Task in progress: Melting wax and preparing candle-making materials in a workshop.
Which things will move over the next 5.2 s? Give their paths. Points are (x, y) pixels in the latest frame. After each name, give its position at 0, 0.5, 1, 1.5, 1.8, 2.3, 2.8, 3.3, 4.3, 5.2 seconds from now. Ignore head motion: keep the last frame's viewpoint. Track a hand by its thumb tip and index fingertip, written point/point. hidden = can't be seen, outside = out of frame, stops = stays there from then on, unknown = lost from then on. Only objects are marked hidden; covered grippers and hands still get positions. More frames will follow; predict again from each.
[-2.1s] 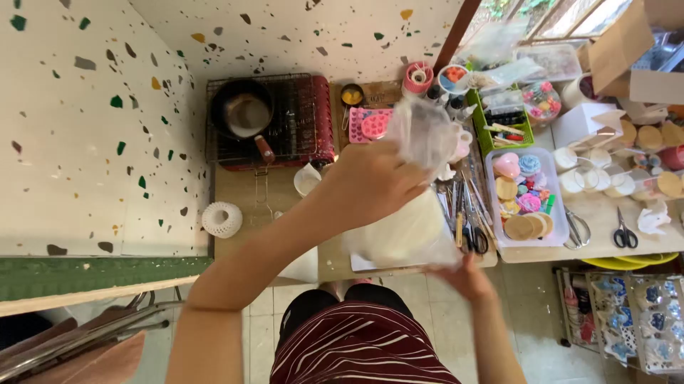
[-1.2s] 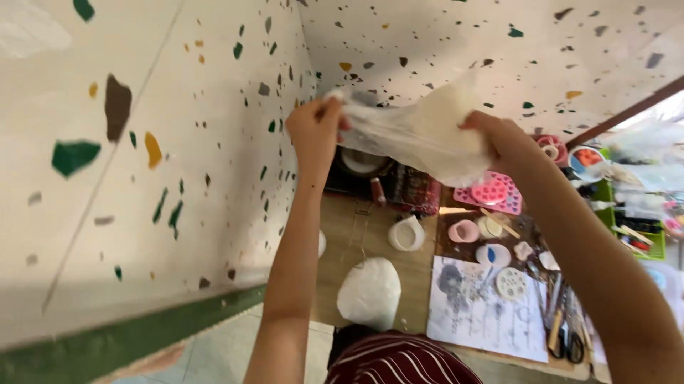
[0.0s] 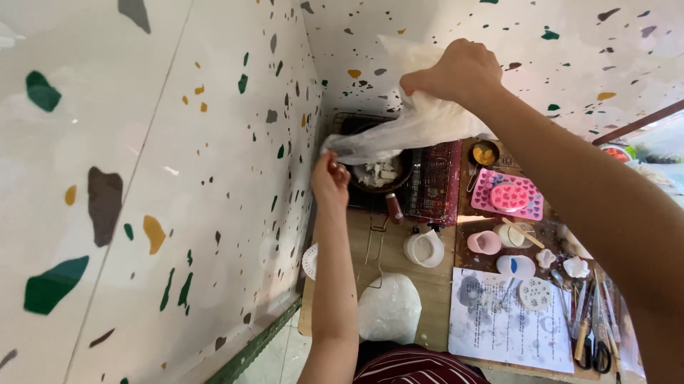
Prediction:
clear plastic bag of cream wax chunks: (430, 109) (424, 111) (430, 116) (454, 123) (501, 246) (490, 383) (502, 378) (487, 342) (485, 347) (471, 355)
left hand: (325, 153)/(334, 158) (318, 188)/(323, 180) (413, 230)/(409, 225) (434, 231)/(437, 215) (425, 243)/(422, 204) (488, 358)/(489, 366) (483, 347)/(486, 354) (459, 289)/(464, 287) (458, 323)/(473, 311) (497, 335)/(487, 332)
right hand: (410, 89)/(449, 85) (414, 76)/(454, 77) (415, 82)/(460, 73) (484, 95)/(502, 110) (554, 263)/(538, 249) outside/(498, 369) outside (559, 358)/(559, 351) (537, 373)/(534, 357) (495, 344)/(493, 327)

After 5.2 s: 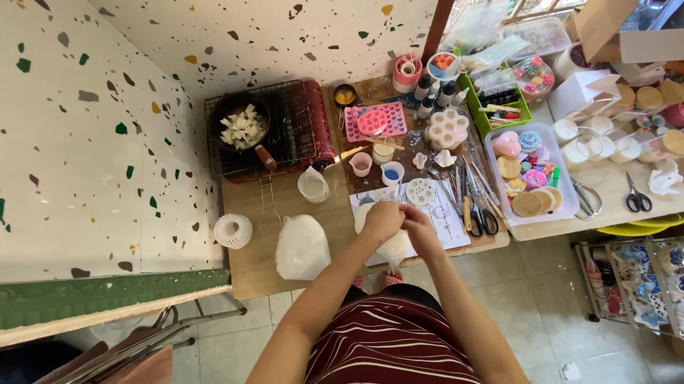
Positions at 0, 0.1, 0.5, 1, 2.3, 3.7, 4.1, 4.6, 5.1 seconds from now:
clear plastic bag of cream wax chunks: (389, 239) (389, 239) (388, 237) (403, 240) (409, 232) (403, 227) (397, 235) (398, 223) (476, 277)
left hand: (402, 213)/(396, 217) (404, 212)/(400, 214) (394, 206)/(389, 204) (392, 215)/(389, 211) (397, 201)/(390, 199) (387, 206)/(389, 203) (390, 212)/(396, 199) (381, 196)/(380, 188) (419, 175)/(426, 178)
right hand: (400, 219)/(394, 208) (397, 221)/(394, 209) (401, 208)/(398, 209) (395, 220)/(403, 206) (388, 207)/(391, 207) (386, 216)/(393, 226) (393, 219)/(398, 225) (381, 220)/(403, 205) (455, 277)/(459, 269)

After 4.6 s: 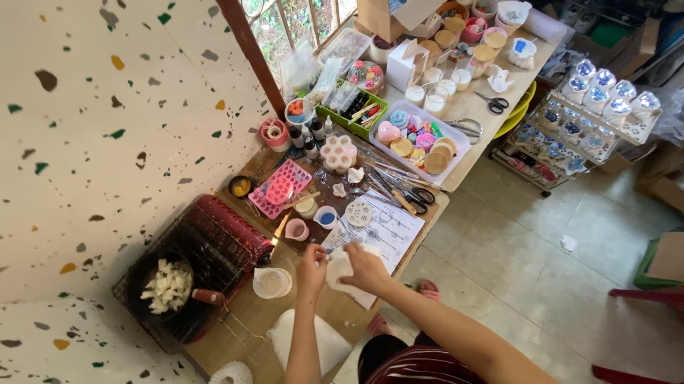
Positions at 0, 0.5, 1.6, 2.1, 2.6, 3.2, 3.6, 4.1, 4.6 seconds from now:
clear plastic bag of cream wax chunks: (351, 274) (435, 268) outside outside outside stops
white tiered cart of shell candles: (582, 123) (582, 123) (582, 123) (582, 123) (582, 123) (582, 123) (582, 123) (600, 108) (664, 117)
small white paper scrap: (569, 243) (569, 243) (569, 243) hidden hidden (654, 195) (570, 159) hidden hidden
left hand: (326, 257)/(320, 252) (335, 223)/(344, 219) (556, 205)/(540, 190) unknown
right hand: (340, 278)/(346, 251) (428, 273)/(426, 263) (677, 169)/(672, 172) outside (641, 206)/(637, 207) (654, 197)/(665, 192) (647, 142)/(652, 137) (654, 134)/(656, 132) outside

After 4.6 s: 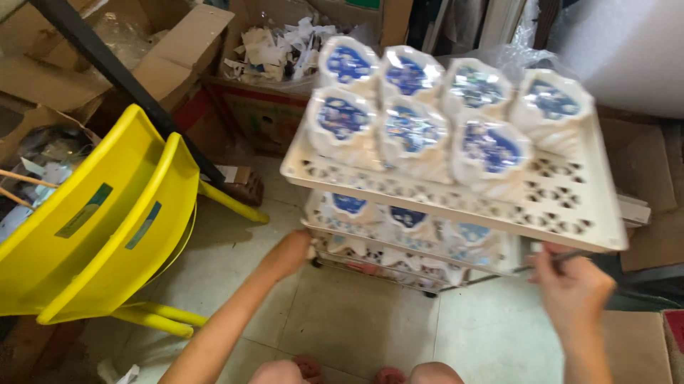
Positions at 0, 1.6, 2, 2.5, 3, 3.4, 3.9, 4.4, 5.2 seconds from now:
white tiered cart of shell candles: (449, 176) (523, 108) hidden hidden hidden hidden hidden hidden hidden
left hand: (306, 243)/(310, 240) outside outside unknown

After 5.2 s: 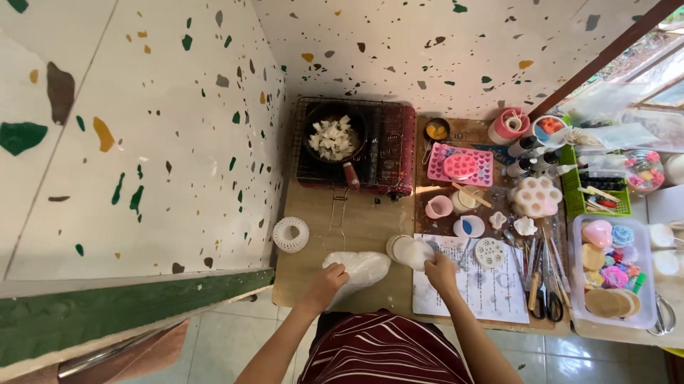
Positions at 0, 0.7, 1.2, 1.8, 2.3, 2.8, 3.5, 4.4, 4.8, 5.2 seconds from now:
plastic bag of fine white wax: (357, 273) (348, 269) (346, 269) (349, 265) (350, 266) (354, 271) (449, 314) (458, 288) (461, 289) (469, 289)
translucent measuring cup: (409, 252) (376, 240) stops
left hand: (340, 285)/(342, 283) (332, 288)/(333, 279) (331, 289)/(323, 278) (338, 286)/(330, 278) (337, 280)/(333, 277) (347, 290)/(346, 290) (425, 302)/(420, 306) (442, 265)/(442, 265) (463, 244)/(457, 232) (450, 251)/(465, 238)
right hand: (428, 262)/(429, 265) (403, 229)/(393, 237) (402, 199)/(397, 201) (398, 193)/(413, 190) (379, 173)/(392, 180) (346, 172)/(361, 181) (469, 309)/(470, 306) (498, 267)/(499, 262) (490, 282)/(494, 270) (483, 279)/(492, 255)

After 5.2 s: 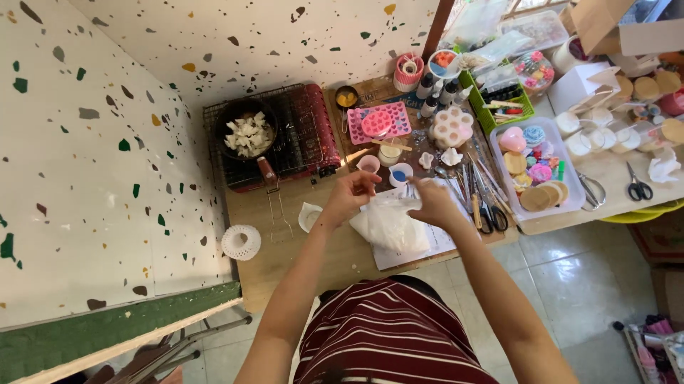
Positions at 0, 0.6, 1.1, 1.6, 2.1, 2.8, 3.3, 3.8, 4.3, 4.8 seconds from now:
plastic bag of fine white wax: (391, 222) (396, 218) (385, 217) (393, 236) (399, 229) (400, 231) (411, 235) (411, 226) (391, 229) (391, 229)
pale pink cylindrical mold: (369, 164) (369, 164) (369, 164) (369, 164) (369, 164) (369, 164) (369, 164) (373, 163) (393, 169) (389, 194)
left hand: (368, 196)/(376, 178) (385, 187)/(384, 165) (368, 170)/(372, 167) (401, 211)/(400, 199) (383, 224)/(392, 215) (377, 220)/(385, 192) (372, 213)/(377, 188) (373, 208)/(376, 185) (370, 191)/(379, 167) (384, 220)/(380, 168)
right hand: (411, 210)/(412, 186) (425, 194)/(424, 187) (423, 245)/(419, 241) (386, 202)/(387, 196) (395, 224)/(402, 230) (394, 223)/(396, 220) (381, 211)/(380, 210) (372, 156)/(374, 154) (394, 178)/(389, 176) (401, 218)/(394, 174)

